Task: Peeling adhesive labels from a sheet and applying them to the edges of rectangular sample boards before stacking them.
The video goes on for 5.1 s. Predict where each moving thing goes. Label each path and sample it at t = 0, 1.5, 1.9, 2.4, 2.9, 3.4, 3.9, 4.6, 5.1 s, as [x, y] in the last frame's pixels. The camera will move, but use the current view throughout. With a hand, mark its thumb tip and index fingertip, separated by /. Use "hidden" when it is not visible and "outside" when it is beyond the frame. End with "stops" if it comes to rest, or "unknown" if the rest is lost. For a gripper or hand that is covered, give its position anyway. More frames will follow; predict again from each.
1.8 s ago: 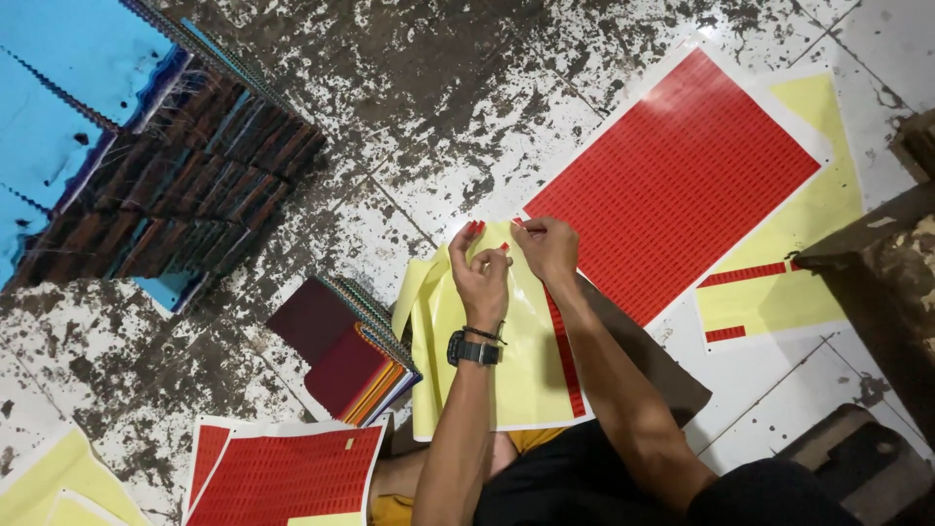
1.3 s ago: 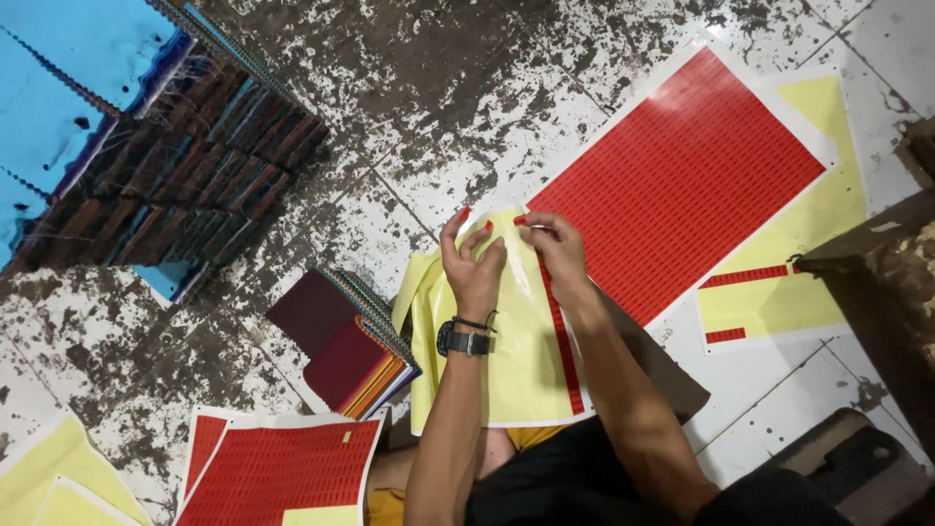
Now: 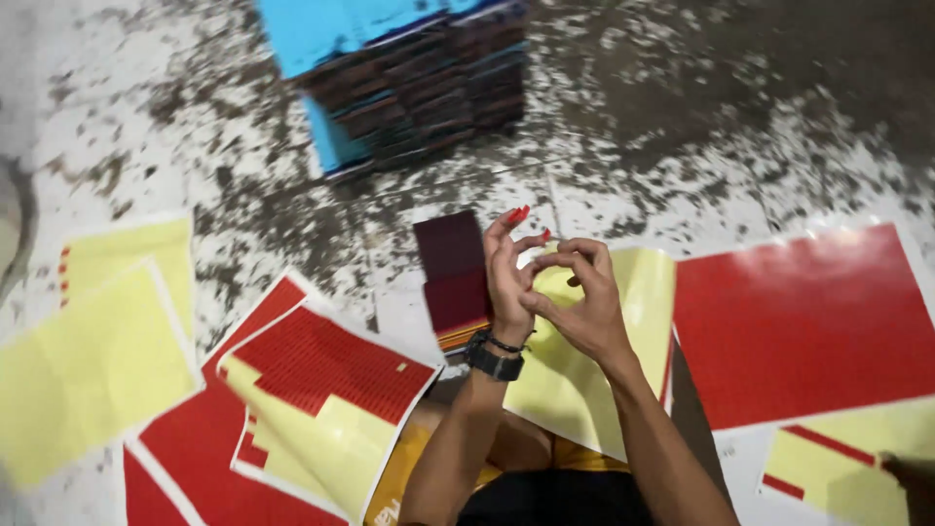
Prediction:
fabric swatch book: [454, 283] [454, 283] [473, 308] [478, 304] [469, 295] [472, 298] [478, 299] [465, 296] [473, 296]
small red label: hidden hidden hidden hidden hidden hidden hidden [429, 260] [438, 241]
left hand: [507, 237]/[514, 211] [414, 275]/[422, 263] [420, 276]/[430, 256] [410, 275]/[409, 245] [418, 268]/[413, 235] [413, 272]/[414, 240] [417, 262]/[430, 247] [417, 271]/[417, 236] [415, 274]/[425, 248]
right hand: [519, 298]/[539, 262] [451, 257]/[447, 257] [459, 251]/[456, 231] [460, 239]/[457, 234] [450, 259]/[450, 251] [447, 247]/[449, 250] [465, 238]/[461, 222] [443, 260]/[438, 255] [447, 247]/[445, 247]

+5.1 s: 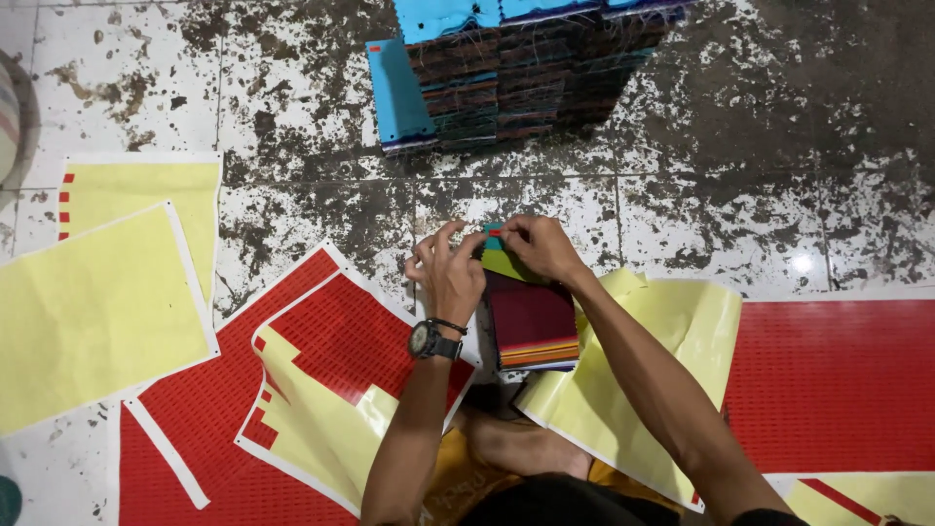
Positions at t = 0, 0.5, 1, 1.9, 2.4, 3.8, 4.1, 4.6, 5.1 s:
small red label: hidden hidden [465, 241] [495, 233] [498, 233] hidden hidden hidden hidden
left hand: [466, 263]/[482, 238] [476, 248]/[490, 235] [462, 250]/[468, 210] [465, 258]/[485, 238] [474, 257]/[492, 238] [478, 236]/[489, 246] [467, 248]/[478, 244] [477, 256]/[492, 243] [466, 253]/[476, 233]
right hand: [505, 241]/[501, 240] [515, 231]/[515, 216] [517, 266]/[515, 260] [508, 240]/[507, 240] [517, 234]/[514, 226] [518, 249]/[515, 250] [506, 248]/[505, 249] [507, 248]/[512, 242] [516, 226]/[525, 233]

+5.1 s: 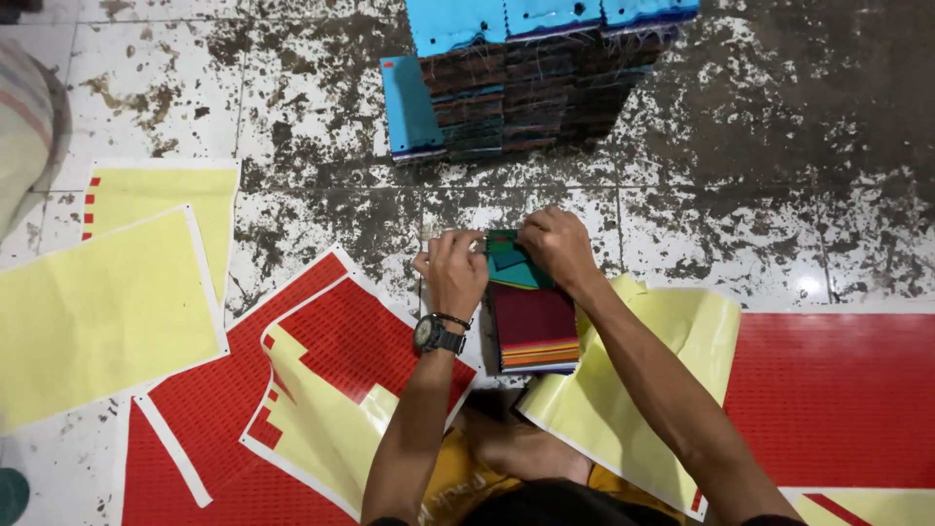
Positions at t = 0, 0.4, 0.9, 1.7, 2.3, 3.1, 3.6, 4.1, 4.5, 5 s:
fabric swatch book: [533, 302] [528, 304] [528, 304] [525, 296] [532, 293] [553, 263] stops
left hand: [470, 255]/[480, 236] [482, 241]/[497, 239] [482, 239]/[494, 238] [498, 256]/[501, 254] [510, 270]/[510, 256] [380, 395]/[349, 365] [376, 397]/[348, 379] [369, 380]/[367, 381] [358, 382]/[349, 375] [362, 378]/[323, 370]
right hand: [519, 232]/[527, 238] [518, 281]/[514, 251] [524, 270]/[512, 234] [529, 282]/[517, 290] [528, 281]/[552, 291] [387, 374]/[398, 351] [375, 378]/[384, 358] [406, 378]/[388, 355] [380, 373]/[383, 361] [372, 369]/[391, 343]

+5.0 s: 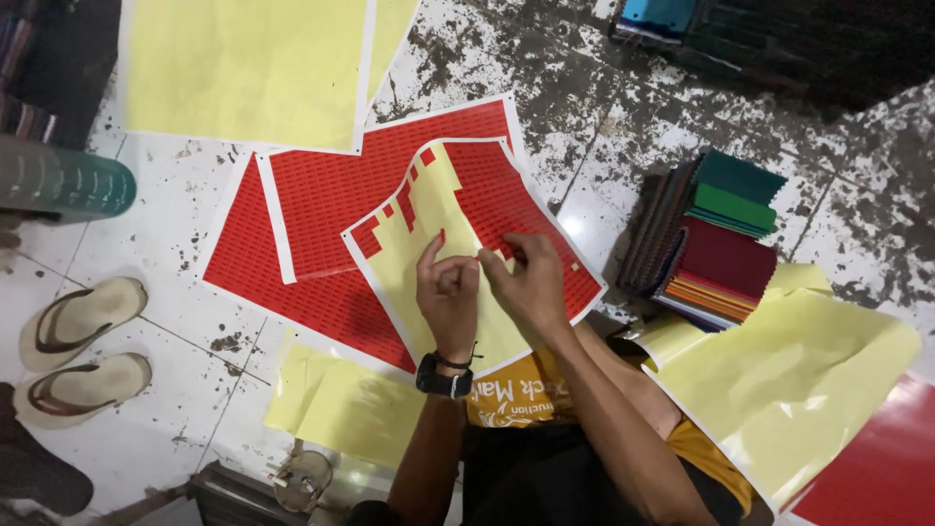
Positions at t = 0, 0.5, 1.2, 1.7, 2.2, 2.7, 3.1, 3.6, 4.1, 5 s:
left hand: [472, 264]/[436, 238] [472, 270]/[433, 239] [481, 274]/[442, 232] [478, 277]/[440, 238] [479, 274]/[438, 236] [462, 262]/[408, 237] [468, 258]/[400, 234] [460, 255]/[405, 236] [399, 256]/[391, 234] [404, 239]/[401, 225]
right hand: [481, 259]/[506, 241] [481, 257]/[501, 243] [476, 259]/[490, 244] [477, 250]/[488, 252] [478, 262]/[482, 259] [501, 235]/[499, 237] [468, 246]/[486, 223] [478, 233]/[479, 234] [451, 267]/[454, 264] [452, 279]/[467, 277]

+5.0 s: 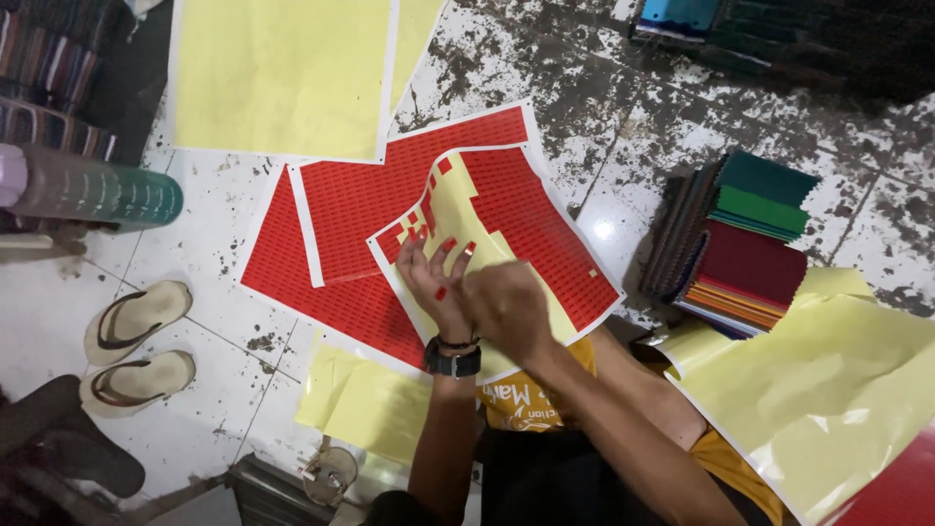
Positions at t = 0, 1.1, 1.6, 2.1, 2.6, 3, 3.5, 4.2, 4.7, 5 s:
fabric swatch book: [733, 244] [733, 244] [733, 244] [699, 277] [692, 272] [689, 269] [702, 272] [690, 270] stops
small red label: hidden [711, 275] [710, 194] [692, 190] [694, 186] hidden hidden hidden hidden hidden
left hand: [416, 250]/[414, 237] [682, 251]/[685, 272] [646, 214]/[662, 205] [648, 199]/[675, 195] [642, 201]/[675, 176] [641, 203]/[666, 184] [657, 214]/[687, 172] [638, 202]/[678, 178] [658, 194]/[681, 193] [641, 198]/[677, 163]
right hand: [460, 289]/[475, 287] [714, 286]/[704, 280] [715, 204]/[707, 205] [689, 202]/[688, 199] [712, 195]/[716, 200] [708, 195]/[715, 194] [703, 220]/[697, 214] [700, 198]/[694, 201] [706, 202]/[711, 188] [717, 199]/[720, 207]

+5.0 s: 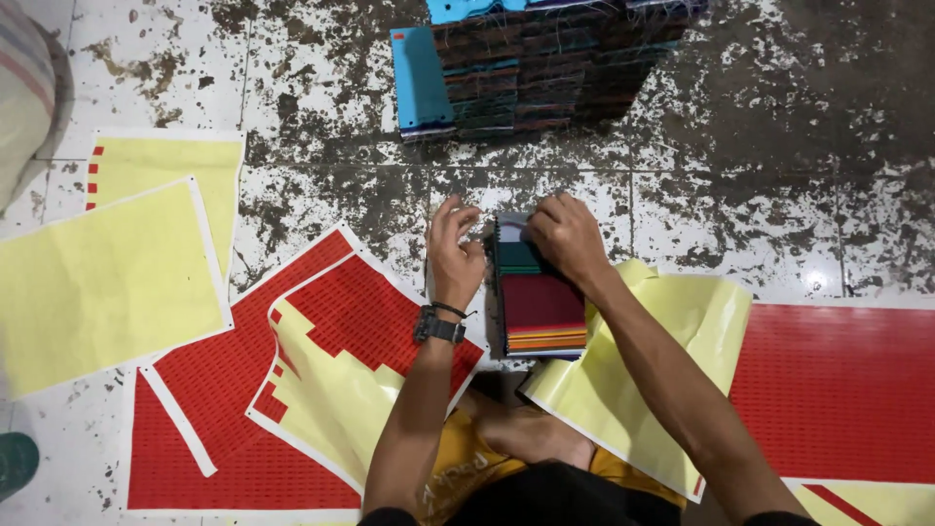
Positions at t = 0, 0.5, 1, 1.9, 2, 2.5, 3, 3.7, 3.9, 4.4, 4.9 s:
left hand: [466, 247]/[476, 211] [485, 246]/[495, 209] [489, 247]/[495, 213] [471, 243]/[488, 226] [472, 239]/[490, 225] [480, 232]/[500, 222] [461, 236]/[471, 205] [482, 238]/[495, 204] [468, 236]/[489, 219] [471, 239]/[494, 221] [481, 241]/[501, 225]
right hand: [532, 221]/[536, 227] [514, 241]/[512, 238] [510, 228]/[510, 226] [515, 230]/[509, 226] [514, 233]/[509, 226] [516, 235]/[511, 220] [522, 223]/[527, 228] [513, 233]/[515, 236] [517, 225]/[517, 228] [516, 226]/[517, 229] [526, 223]/[524, 212]

